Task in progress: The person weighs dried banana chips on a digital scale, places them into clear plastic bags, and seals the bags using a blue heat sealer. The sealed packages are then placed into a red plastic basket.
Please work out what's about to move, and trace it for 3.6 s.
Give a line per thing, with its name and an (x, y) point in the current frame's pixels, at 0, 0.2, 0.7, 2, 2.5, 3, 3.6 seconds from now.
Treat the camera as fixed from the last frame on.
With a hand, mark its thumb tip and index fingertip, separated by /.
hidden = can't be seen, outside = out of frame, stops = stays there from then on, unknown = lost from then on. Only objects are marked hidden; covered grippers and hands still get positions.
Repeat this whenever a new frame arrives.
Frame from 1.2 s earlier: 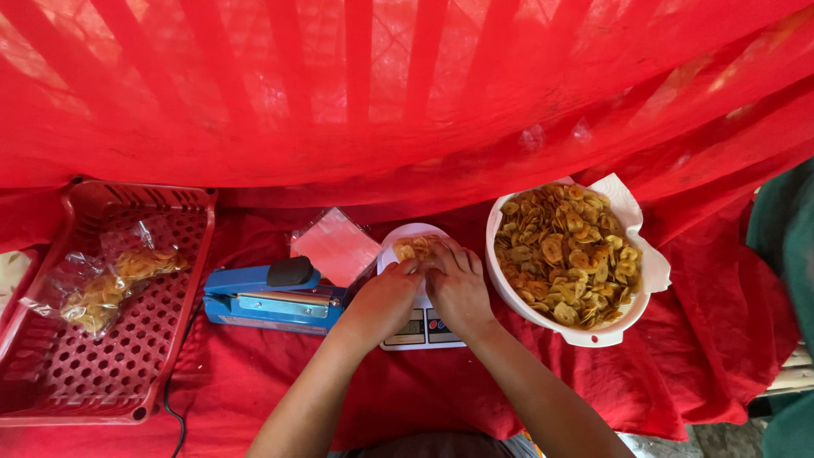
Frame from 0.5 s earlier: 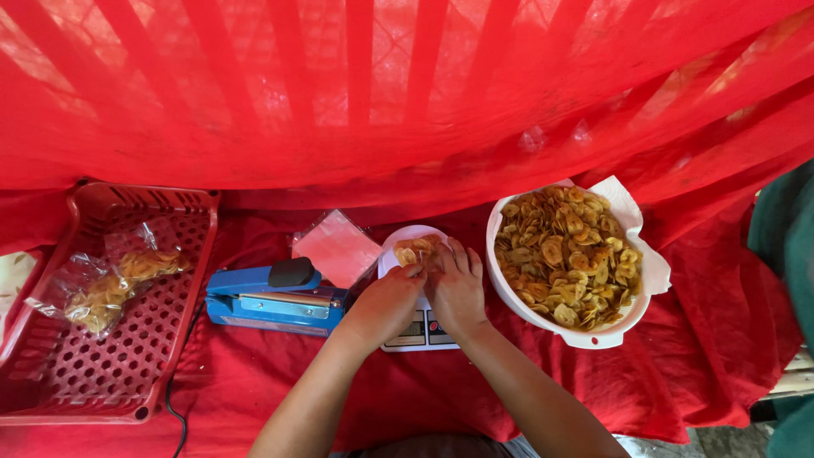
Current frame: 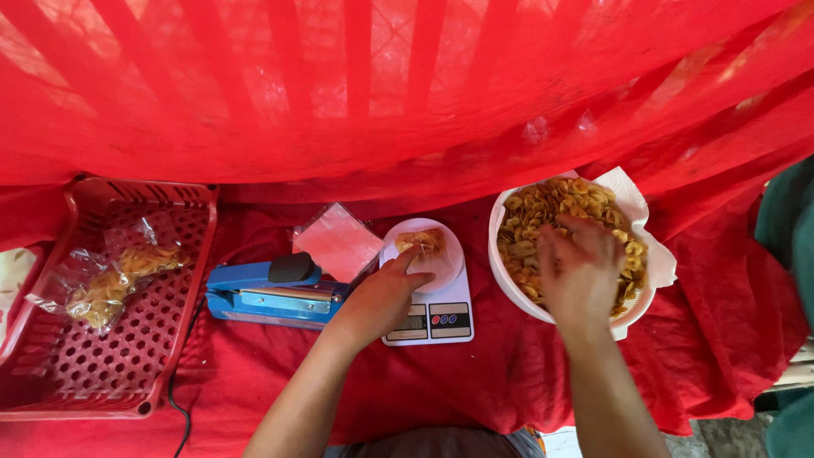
clear plastic bag of banana chips: (421, 247) (422, 247) (421, 249) (441, 234) (423, 240) (391, 250) (411, 237)
left hand: (399, 302)/(431, 279) (401, 300)/(434, 280) (410, 298)/(427, 280) (412, 201)/(416, 186) (386, 211)/(397, 211) (354, 217)/(363, 219) (366, 242)/(364, 228)
right hand: (540, 242)/(543, 233) (556, 236)/(568, 240) (461, 299)/(440, 278) (467, 210)/(457, 210) (444, 218)/(435, 211) (402, 239)/(393, 225) (414, 215)/(404, 213)

